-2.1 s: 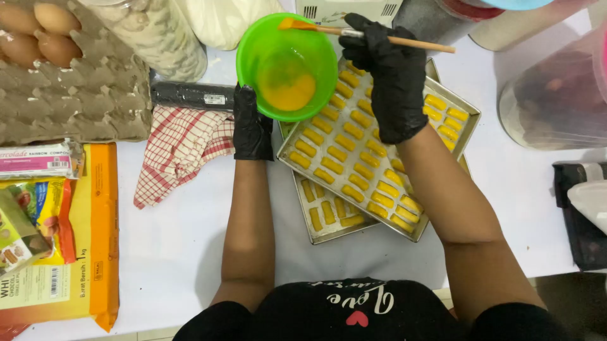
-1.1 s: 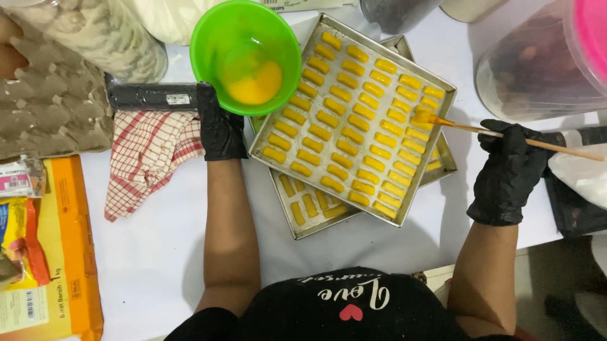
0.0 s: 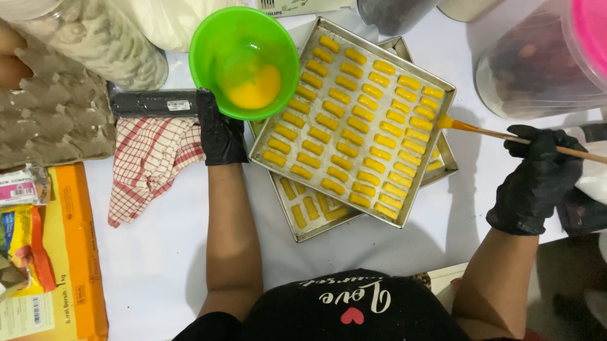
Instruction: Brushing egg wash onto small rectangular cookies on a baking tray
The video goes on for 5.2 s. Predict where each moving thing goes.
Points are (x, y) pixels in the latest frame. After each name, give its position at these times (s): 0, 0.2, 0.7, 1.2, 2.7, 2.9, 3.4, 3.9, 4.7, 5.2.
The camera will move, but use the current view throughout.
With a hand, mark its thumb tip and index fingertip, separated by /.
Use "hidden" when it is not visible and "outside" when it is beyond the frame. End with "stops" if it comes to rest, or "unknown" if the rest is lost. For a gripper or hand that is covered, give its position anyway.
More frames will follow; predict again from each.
green plastic bowl: (244, 63) (244, 63) (247, 64) (247, 64) (256, 64) (253, 63) (252, 62) (253, 61) (244, 68) (243, 67)
wooden-handled pastry brush: (526, 142) (513, 141) (487, 131) (332, 81) (299, 81) (288, 60) (290, 85) (315, 81) (367, 8) (486, 87)
left hand: (207, 98)/(204, 84) (207, 95)/(207, 81) (208, 95)/(209, 80) (211, 91)/(206, 78) (234, 78)/(210, 64) (226, 79)/(211, 63) (232, 80)/(206, 67) (221, 79)/(208, 69) (207, 100)/(205, 84) (205, 97)/(205, 82)
right hand: (547, 132)/(540, 145) (546, 135)/(536, 148) (510, 131)/(499, 129) (324, 74)/(335, 60) (274, 83)/(270, 71) (269, 64)/(265, 50) (297, 83)/(278, 64) (320, 70)/(306, 51) outside (524, 81)/(504, 80)

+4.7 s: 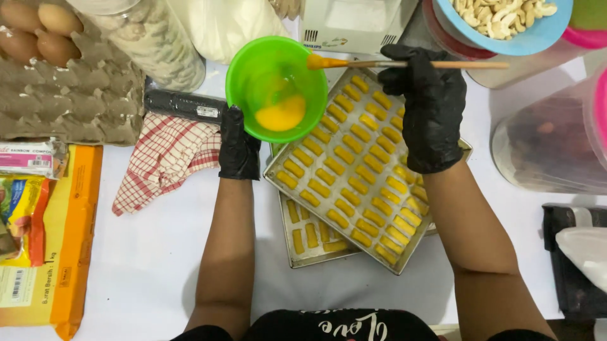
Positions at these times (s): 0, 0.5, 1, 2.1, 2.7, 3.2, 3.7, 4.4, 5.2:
wooden-handled pastry brush: (408, 63) (505, 155) (500, 210) (507, 221) (513, 227) (515, 237) (534, 232) (481, 199) (517, 210)
left hand: (236, 111)/(237, 96) (235, 108)/(238, 95) (230, 109)/(236, 92) (232, 105)/(244, 87) (230, 106)/(237, 88) (229, 107)/(234, 90) (231, 105)/(239, 87) stops
right hand: (418, 56)/(392, 50) (543, 157)/(523, 152) (533, 217)/(515, 213) (531, 220)/(500, 222) (541, 229)/(504, 220) (535, 235)/(508, 228) (552, 234)/(509, 211) (480, 192)/(463, 193) (506, 198)/(479, 194)

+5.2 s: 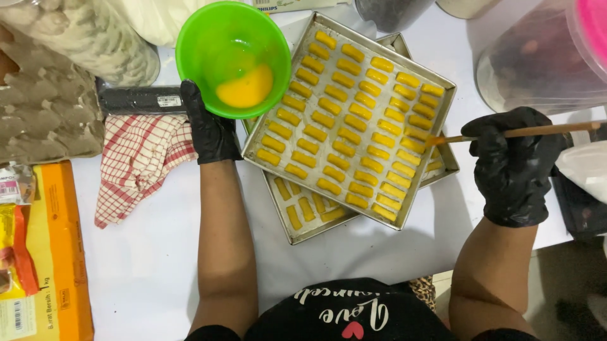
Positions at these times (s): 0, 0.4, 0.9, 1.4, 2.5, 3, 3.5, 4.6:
green plastic bowl: (233, 60) (233, 60) (234, 60) (233, 59) (246, 57) (245, 53) (218, 40) (228, 40)
wooden-handled pastry brush: (507, 134) (461, 131) (461, 129) (509, 131) (397, 28) (392, 23) (379, 15) (403, 69)
left hand: (190, 86)/(197, 65) (189, 87)/(197, 65) (190, 87)/(195, 66) (190, 88)/(195, 68) (231, 99)/(208, 84) (228, 95)/(209, 80) (207, 78)/(195, 62) (211, 76)/(194, 63)
right hand: (494, 123)/(466, 127) (454, 127)/(441, 127) (452, 126)/(436, 123) (547, 127)/(501, 123) (408, 33)/(401, 15) (414, 23)/(408, 13) (392, 13)/(395, 14) (405, 66)/(416, 62)

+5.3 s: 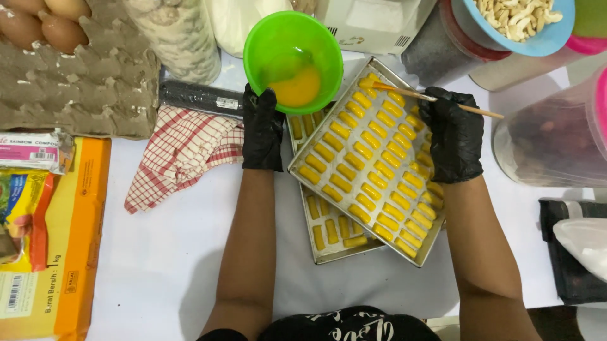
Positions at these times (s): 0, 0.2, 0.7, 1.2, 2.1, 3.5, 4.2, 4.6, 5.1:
wooden-handled pastry brush: (432, 99) (434, 101) (467, 108) (454, 110) (425, 121) (437, 130) (442, 131) (424, 130) (416, 136)
left hand: (271, 84)/(256, 68) (267, 86)/(254, 70) (275, 95)/(262, 79) (272, 91)/(264, 74) (269, 84)/(256, 71) stops
right hand: (434, 100)/(442, 97) (438, 103)/(445, 100) (475, 114)/(478, 104) (457, 118)/(467, 115) (419, 119)/(433, 117) (429, 124)/(438, 124) (434, 124)/(448, 125) (418, 129)/(432, 121) (395, 132)/(415, 125)

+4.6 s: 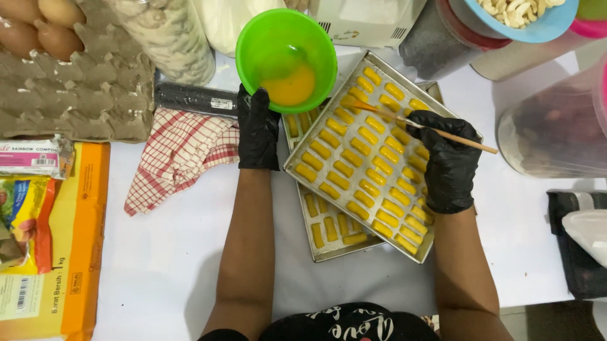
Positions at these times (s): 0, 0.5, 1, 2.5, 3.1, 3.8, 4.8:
wooden-handled pastry brush: (419, 126) (412, 133) (424, 136) (432, 144) (400, 146) (414, 148) (410, 155)
right hand: (413, 125)/(427, 117) (390, 129)/(410, 122) (413, 132)/(419, 124) (432, 140)/(436, 135) (404, 147)/(404, 139) (411, 149)/(419, 141) (396, 161)/(399, 153)

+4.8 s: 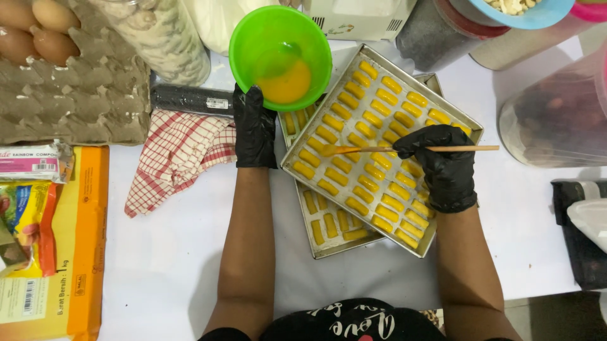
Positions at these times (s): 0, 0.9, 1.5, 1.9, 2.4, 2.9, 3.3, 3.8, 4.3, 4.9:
wooden-handled pastry brush: (410, 149) (393, 159) (386, 79) (341, 67) (385, 67) (407, 167) (385, 180) (383, 183) (398, 197) (425, 214)
left hand: (256, 80)/(242, 69) (257, 78)/(244, 67) (258, 89)/(251, 69) (259, 90)/(253, 70) (261, 90)/(256, 70) (260, 82)/(249, 71) (259, 79)/(250, 71) (259, 76)/(249, 66) (262, 78)/(253, 68) (258, 80)/(248, 69)
right hand: (396, 155)/(399, 147) (388, 175)/(395, 153) (395, 86)/(383, 62) (337, 69)/(325, 53) (389, 68)/(395, 57) (402, 163)/(411, 152) (378, 179)/(382, 169) (368, 189)/(379, 177) (384, 197)/(395, 183) (405, 209)/(421, 198)

